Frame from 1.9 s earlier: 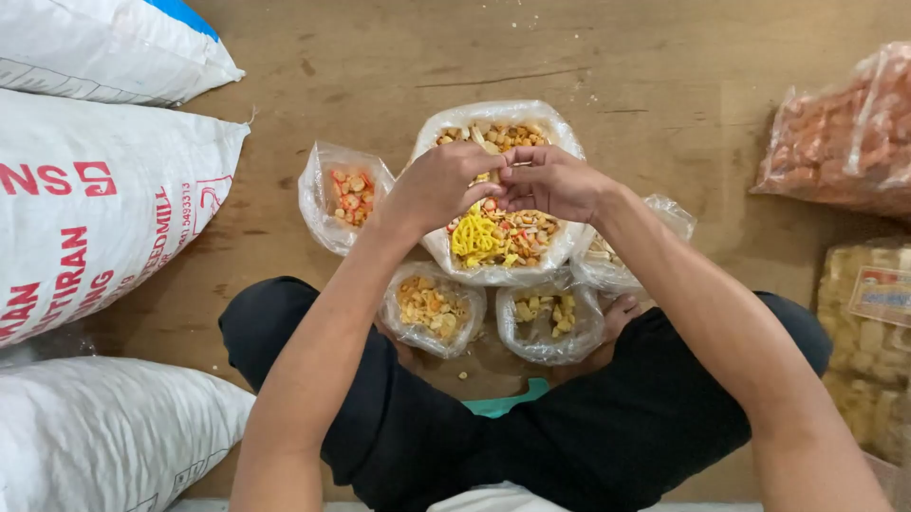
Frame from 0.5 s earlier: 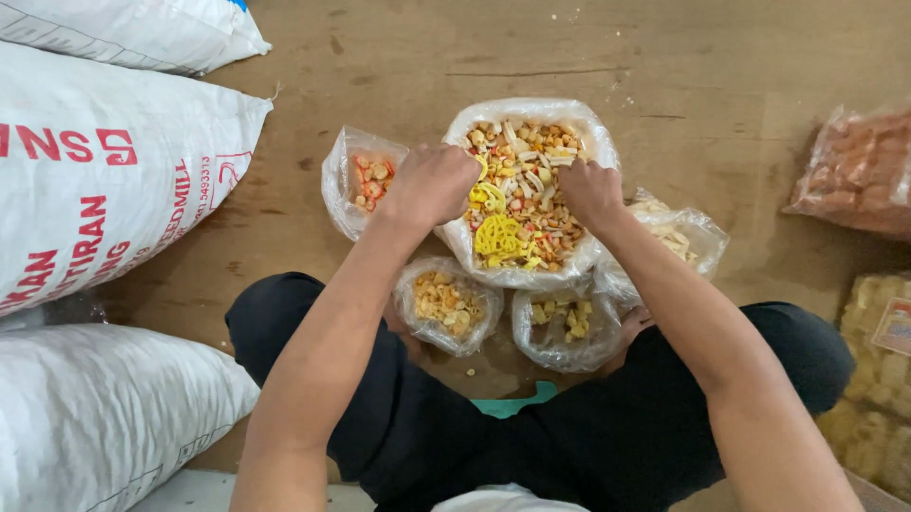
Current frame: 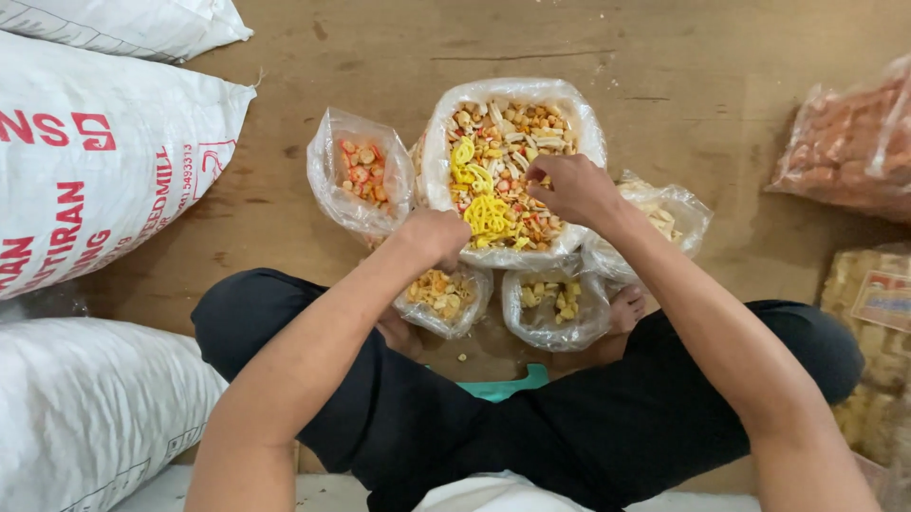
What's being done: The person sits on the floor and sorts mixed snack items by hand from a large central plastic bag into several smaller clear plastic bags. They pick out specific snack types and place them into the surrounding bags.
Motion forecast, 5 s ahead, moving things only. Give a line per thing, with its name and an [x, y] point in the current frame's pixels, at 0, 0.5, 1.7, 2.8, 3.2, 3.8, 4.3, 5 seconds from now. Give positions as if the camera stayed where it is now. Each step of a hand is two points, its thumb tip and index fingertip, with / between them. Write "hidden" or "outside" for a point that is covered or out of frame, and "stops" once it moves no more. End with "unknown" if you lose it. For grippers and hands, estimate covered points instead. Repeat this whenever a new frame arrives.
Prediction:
left hand: [446, 270]/[450, 255] [532, 203]/[515, 213] [470, 229]/[471, 232] [449, 246]/[447, 250] [445, 260]/[448, 260] [457, 240]/[458, 248] [542, 210]/[527, 203] [456, 269]/[457, 264]
right hand: [529, 191]/[530, 179] [521, 205]/[512, 159] [521, 227]/[510, 217] [539, 220]/[533, 200] [533, 232]/[536, 223] [528, 226]/[539, 213] [527, 214]/[540, 205] [559, 213]/[557, 202]

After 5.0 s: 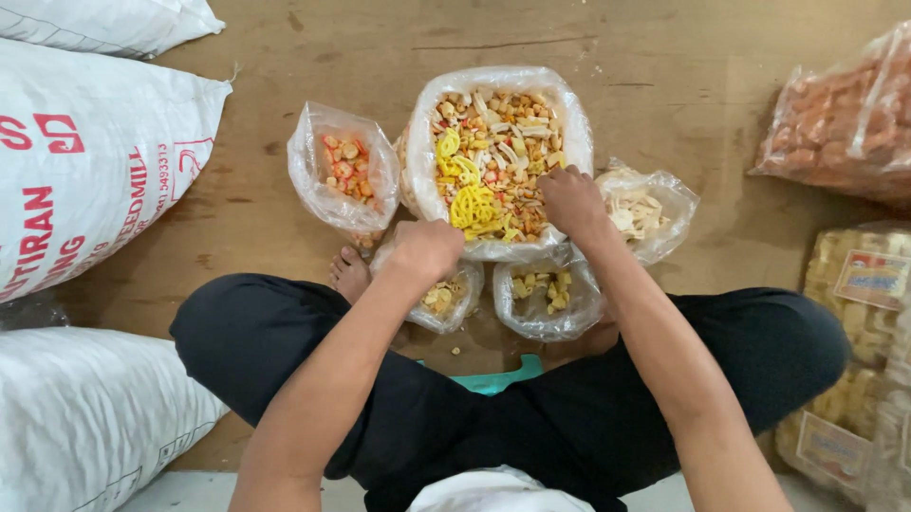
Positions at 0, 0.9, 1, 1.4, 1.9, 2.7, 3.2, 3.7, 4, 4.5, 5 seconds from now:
left hand: [447, 264]/[447, 259] [476, 204]/[474, 197] [471, 210]/[470, 205] [428, 278]/[431, 262] [428, 240]/[435, 240] [468, 207]/[467, 198] [438, 249]/[434, 232] stops
right hand: [548, 203]/[545, 192] [481, 204]/[480, 196] [475, 209]/[473, 199] [506, 181]/[490, 160] [505, 184]/[503, 175] [522, 163]/[521, 132] [541, 176]/[539, 160] [531, 182]/[542, 173] [537, 183]/[543, 182] [547, 184]/[543, 177] [548, 177]/[544, 178]

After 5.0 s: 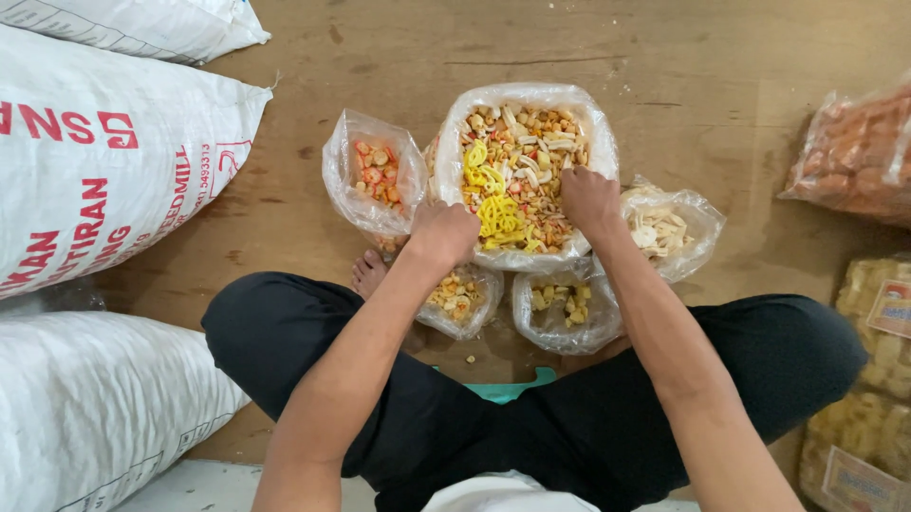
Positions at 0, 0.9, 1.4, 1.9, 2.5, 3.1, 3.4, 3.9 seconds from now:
small round orange snack: hidden hidden hidden hidden hidden [521, 119] [536, 159] hidden
left hand: [465, 248]/[462, 238] [473, 256]/[472, 245] [462, 261]/[461, 263] [469, 264]/[470, 266] [507, 263]/[509, 271] [531, 225]/[504, 229] [537, 198]/[545, 134] [479, 269]/[479, 256]
right hand: [573, 188]/[569, 190] [472, 249]/[471, 253] [509, 156]/[498, 126] [502, 159]/[501, 147] [501, 158]/[500, 151] [525, 123]/[526, 122] [541, 163]/[534, 157] [589, 216]/[583, 199]

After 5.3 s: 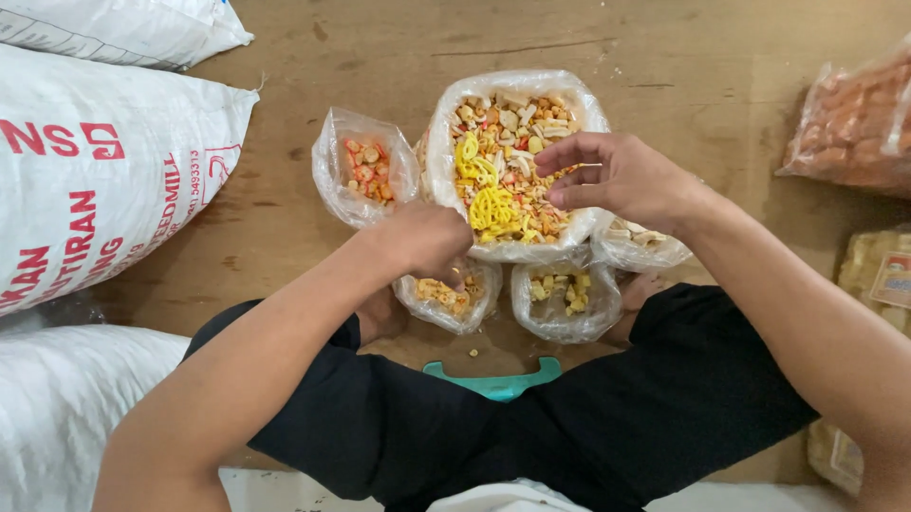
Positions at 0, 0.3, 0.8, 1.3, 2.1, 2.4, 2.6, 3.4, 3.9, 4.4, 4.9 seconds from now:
flat white cracker: hidden hidden hidden hidden hidden hidden hidden hidden [591, 170] [610, 184] [684, 196]
left hand: [457, 292]/[453, 265] [521, 235]/[524, 197] [523, 238]/[522, 219] [438, 305]/[443, 280] [435, 228]/[439, 228] [454, 222]/[459, 215] [466, 209]/[474, 198] [503, 198]/[508, 191] [576, 178]/[580, 181] [585, 190]/[594, 184] [492, 189]/[501, 177]
right hand: [556, 204]/[540, 159] [543, 216]/[528, 155] [527, 234]/[508, 169] [564, 182]/[555, 153] [550, 203]/[537, 199] [564, 291]/[556, 292] [575, 304]/[565, 302] [561, 299]/[563, 300] [610, 181]/[612, 150] [609, 199]/[615, 189] [695, 224]/[678, 197]

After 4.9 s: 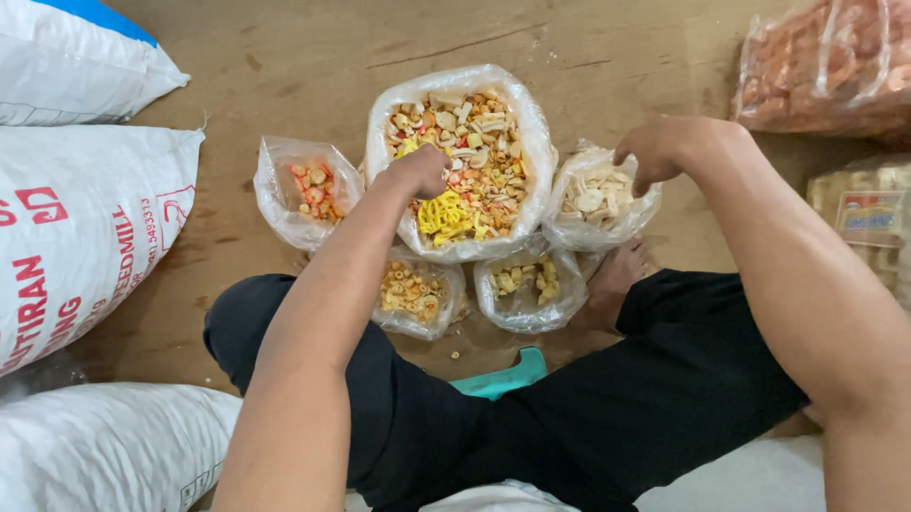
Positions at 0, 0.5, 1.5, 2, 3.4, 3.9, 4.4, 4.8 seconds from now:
flat white cracker: [623, 165] [573, 168] hidden hidden hidden hidden hidden hidden
left hand: [442, 187]/[451, 174] [447, 197]/[442, 186] [471, 189]/[463, 179] [477, 182]/[461, 173] [468, 143]/[476, 134] [527, 137]/[521, 115] [509, 157]/[504, 145] [476, 168]/[479, 167]
right hand: [637, 190]/[619, 167] [578, 188]/[560, 167] [545, 189]/[534, 171] [540, 186]/[528, 168] [524, 164]/[512, 146] [542, 142]/[545, 138] [594, 185]/[584, 175] [588, 184]/[574, 169]

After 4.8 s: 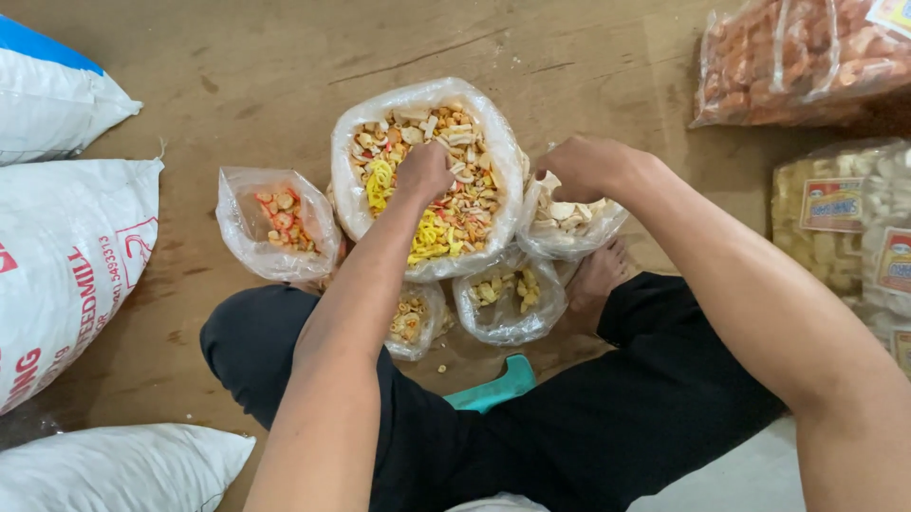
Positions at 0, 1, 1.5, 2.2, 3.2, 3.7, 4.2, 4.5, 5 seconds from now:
pale yellow snack piece: hidden hidden hidden hidden [421, 155] [451, 156] [453, 268] hidden hidden
left hand: [448, 180]/[451, 178] [377, 281]/[369, 244] [353, 284]/[346, 259] [374, 256]/[367, 236] [374, 185]/[375, 184] [381, 139]/[379, 144] [363, 142]/[373, 146] [379, 281]/[382, 261] [404, 334]/[404, 330]
right hand: [557, 196]/[544, 180] [502, 188]/[493, 177] [490, 170]/[494, 170] [446, 154]/[435, 145] [422, 169]/[424, 155] [472, 198]/[466, 185] [453, 278]/[448, 273] [414, 339]/[415, 324] [475, 184]/[463, 171]

